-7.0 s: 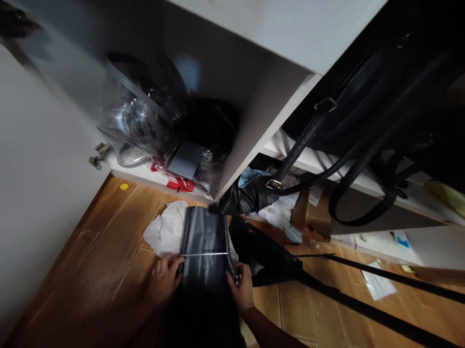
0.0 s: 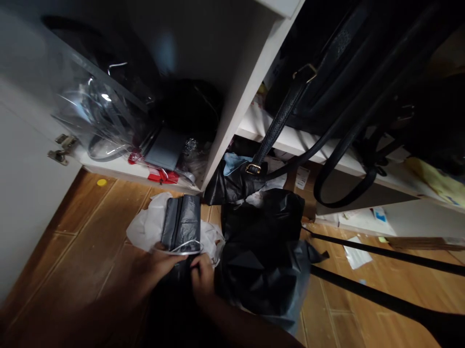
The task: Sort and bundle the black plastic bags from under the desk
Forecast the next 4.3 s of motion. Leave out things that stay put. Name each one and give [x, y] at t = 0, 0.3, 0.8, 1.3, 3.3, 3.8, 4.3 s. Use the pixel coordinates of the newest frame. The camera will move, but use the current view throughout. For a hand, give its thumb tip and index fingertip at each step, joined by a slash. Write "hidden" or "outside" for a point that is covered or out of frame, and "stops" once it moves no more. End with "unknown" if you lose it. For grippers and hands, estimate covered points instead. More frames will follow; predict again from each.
white string tie: [185, 248] [177, 245] [176, 241] [175, 235] hidden [193, 244] [197, 244]
left hand: [187, 253]/[179, 247] [178, 250]/[174, 241] [169, 249]/[172, 251] [167, 241]/[164, 249] [192, 250]/[192, 251] [183, 239]/[189, 229] [196, 244]/[198, 241]
right hand: [193, 269]/[187, 269] [195, 266]/[189, 252] [185, 268]/[188, 248] [203, 240]/[203, 252] [187, 230]/[188, 240] [205, 230]/[205, 236] [201, 230]/[196, 238]

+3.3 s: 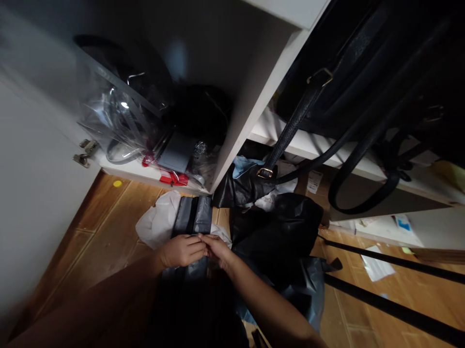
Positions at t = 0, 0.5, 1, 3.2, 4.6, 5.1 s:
folded bundle of black plastic bags: [188, 263] [188, 260] [188, 263] [188, 250] stops
white string tie: hidden [203, 246] [207, 246] [194, 247] [197, 235] [195, 235]
left hand: [202, 252]/[203, 252] [193, 240]/[199, 231] [206, 247]/[208, 243] [180, 243]/[180, 251] [200, 237]/[200, 248] [197, 233]/[195, 235]
right hand: [197, 232]/[199, 242] [215, 232]/[215, 238] [211, 232]/[206, 240] unknown

